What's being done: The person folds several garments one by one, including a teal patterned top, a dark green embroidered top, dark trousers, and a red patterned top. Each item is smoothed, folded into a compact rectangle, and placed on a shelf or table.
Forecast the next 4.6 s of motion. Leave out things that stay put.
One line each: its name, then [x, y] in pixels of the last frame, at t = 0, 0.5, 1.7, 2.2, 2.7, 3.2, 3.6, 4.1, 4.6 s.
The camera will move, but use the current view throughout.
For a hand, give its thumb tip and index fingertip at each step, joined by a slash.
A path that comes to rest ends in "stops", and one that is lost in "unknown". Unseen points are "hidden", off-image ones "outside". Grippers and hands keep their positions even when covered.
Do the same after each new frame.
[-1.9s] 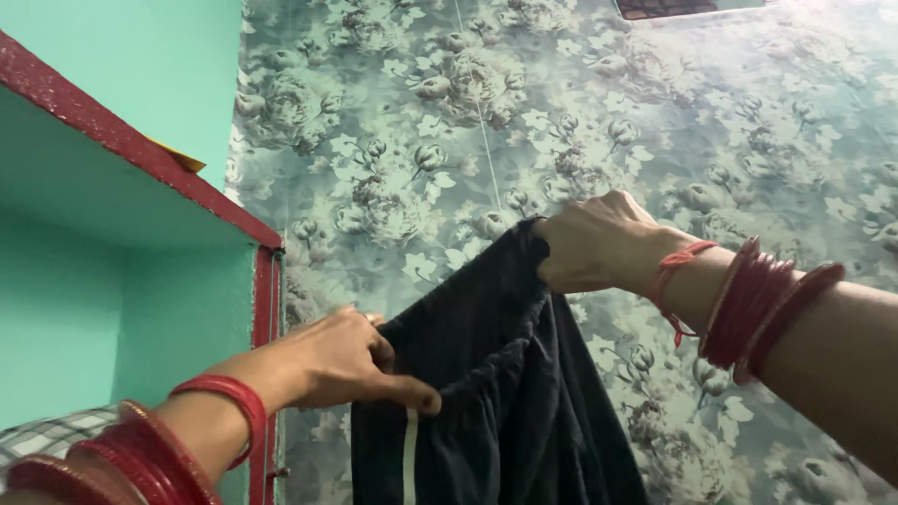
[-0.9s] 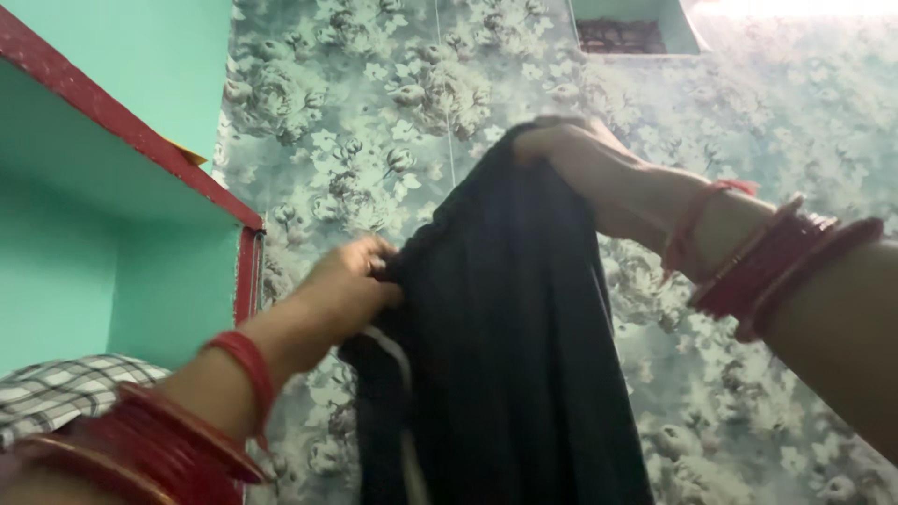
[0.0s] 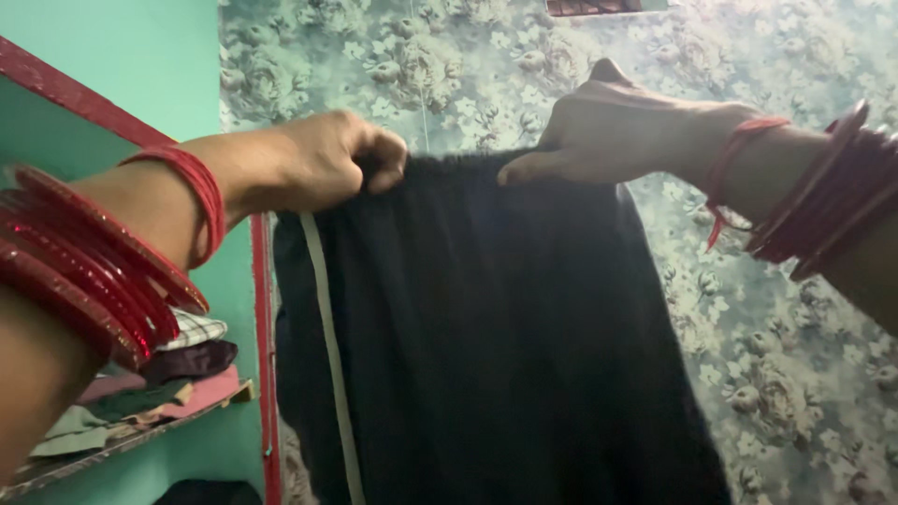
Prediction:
dark navy trousers with white side stripe: [484, 337] [492, 373] [482, 441] [472, 450] [485, 432] [468, 416] [481, 389] [488, 358] outside
left hand: [324, 194]/[368, 209] [327, 224]/[386, 211] [388, 325]/[366, 273] [382, 338]/[418, 321] [431, 201]/[450, 254] [446, 258]/[409, 251] [401, 228]/[345, 190] [459, 320]/[459, 346] [401, 303]/[408, 314]
right hand: [511, 184]/[575, 180] [531, 219]/[620, 204] [525, 309]/[540, 264] [508, 300]/[522, 269] [434, 257]/[435, 232] [460, 262]/[448, 221] [434, 236]/[447, 182] [479, 159]/[474, 175] [460, 371]/[436, 441]

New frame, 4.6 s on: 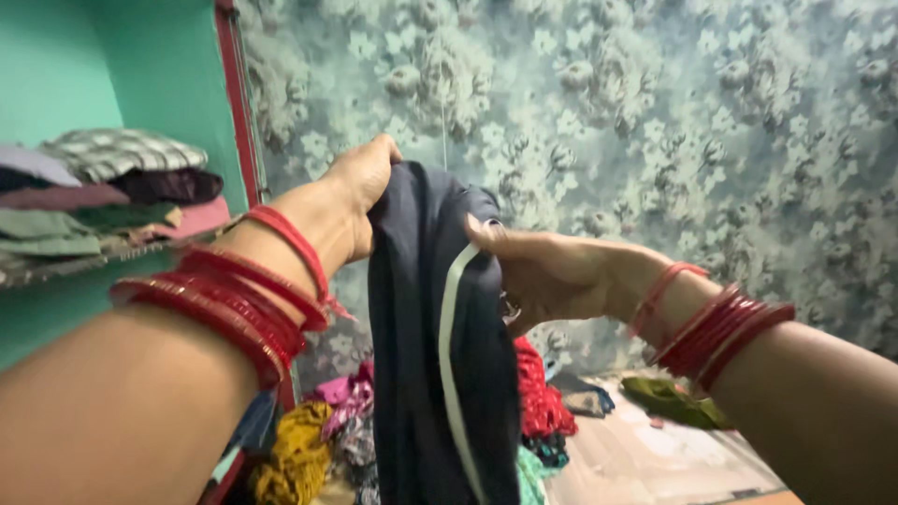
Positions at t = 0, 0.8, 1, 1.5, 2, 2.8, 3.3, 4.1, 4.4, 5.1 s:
dark navy trousers with white side stripe: [442, 337] [511, 420] [523, 493] outside outside [512, 493] [534, 448] [590, 350] [600, 321] [616, 337]
left hand: [406, 154]/[412, 167] [465, 264]/[456, 273] [483, 367]/[477, 368] [490, 448]/[474, 450] [470, 417]/[475, 423] [465, 366]/[449, 352] [472, 319]/[465, 300] [554, 228]/[550, 200] [568, 237]/[569, 202] [586, 340]/[591, 325]
right hand: [472, 221]/[436, 282] [504, 300]/[526, 316] [515, 374]/[522, 392] [541, 494]/[562, 491] [540, 461]/[537, 443] [565, 394]/[541, 414] [569, 340]/[597, 312] [624, 235]/[611, 205] [634, 249]/[624, 217] [648, 345]/[644, 325]

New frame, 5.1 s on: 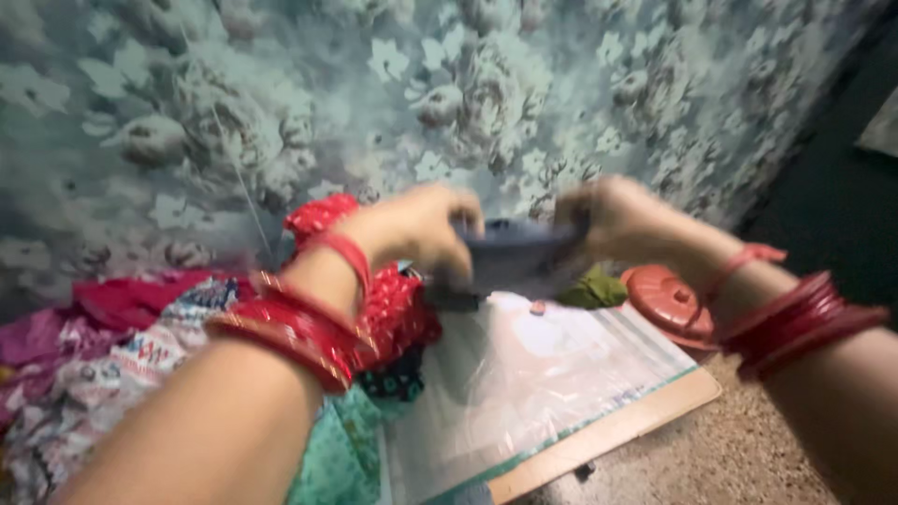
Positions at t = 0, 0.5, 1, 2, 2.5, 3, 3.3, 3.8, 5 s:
dark navy trousers with white side stripe: [512, 260] [537, 367] [508, 369] [507, 372] [510, 360] [508, 306] [506, 304] [509, 311] [512, 303]
left hand: [459, 276]/[469, 238] [491, 342]/[475, 336] [491, 359]/[485, 346] [511, 460]/[507, 393] [500, 382]/[490, 360] [478, 275]/[457, 271] [504, 286]/[499, 275] [487, 285]/[477, 275] [506, 293]/[502, 281]
right hand: [564, 269]/[559, 231] [573, 338]/[569, 334] [532, 361]/[520, 335] [524, 429]/[518, 389] [562, 407]/[538, 368] [536, 280]/[543, 264] [501, 297]/[497, 283] [524, 288]/[519, 279] [525, 334]/[525, 328]

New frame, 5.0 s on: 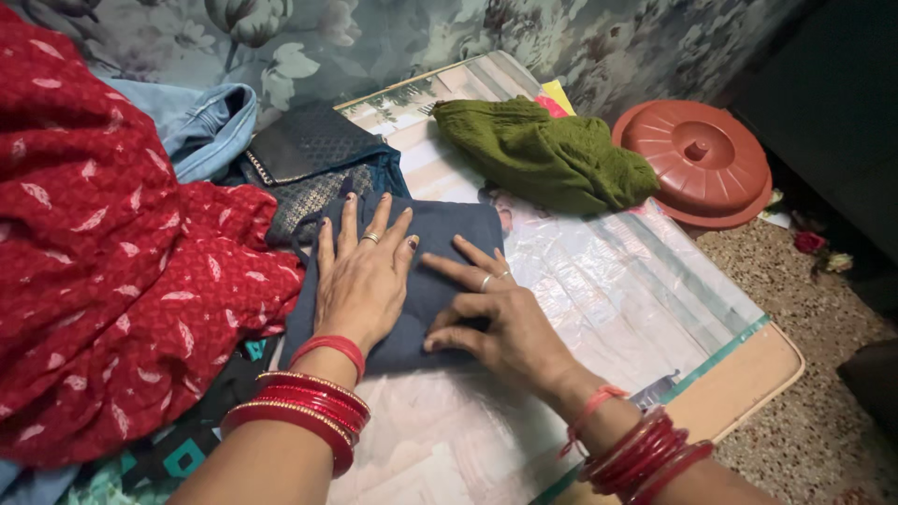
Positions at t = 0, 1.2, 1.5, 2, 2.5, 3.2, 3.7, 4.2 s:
dark navy trousers with white side stripe: [414, 285] [414, 285] [414, 285] [414, 285] [414, 285] [332, 264] hidden hidden
left hand: [408, 244]/[405, 211] [405, 265]/[385, 219] [378, 253]/[368, 211] [374, 263]/[367, 212] [382, 252]/[375, 212] [205, 300]/[241, 216] unknown
right hand: [435, 351]/[437, 335] [456, 255]/[438, 217] [458, 237]/[498, 221] [386, 281]/[371, 229] [442, 208]/[461, 157] [456, 235]/[447, 146] unknown

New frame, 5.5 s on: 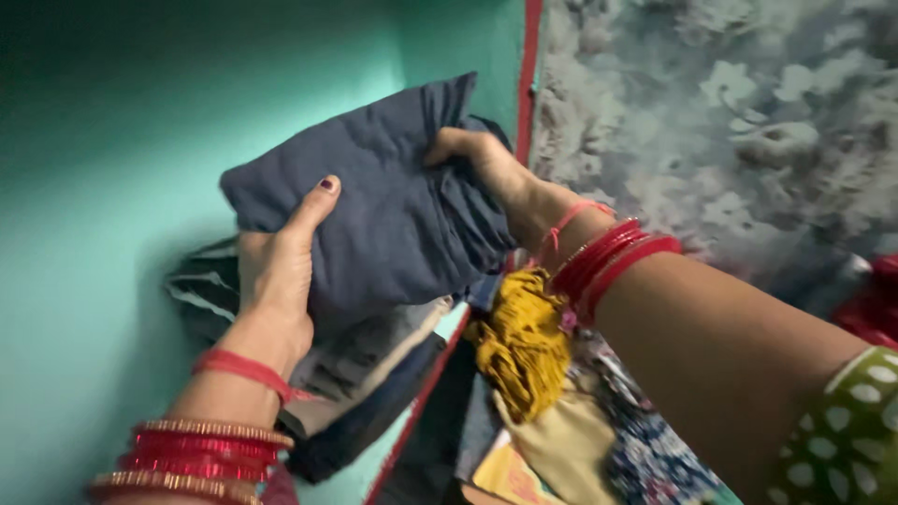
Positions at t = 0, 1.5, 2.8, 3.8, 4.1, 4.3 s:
red patterned top: [873, 302] [873, 302] outside outside outside outside
dark navy trousers with white side stripe: [379, 203] [303, 241] hidden hidden hidden hidden
left hand: [334, 182]/[301, 180] [297, 217]/[276, 201] [859, 369]/[846, 352] outside outside outside
right hand: [435, 159]/[414, 178] [328, 236]/[336, 213] [851, 444]/[856, 373] outside outside outside

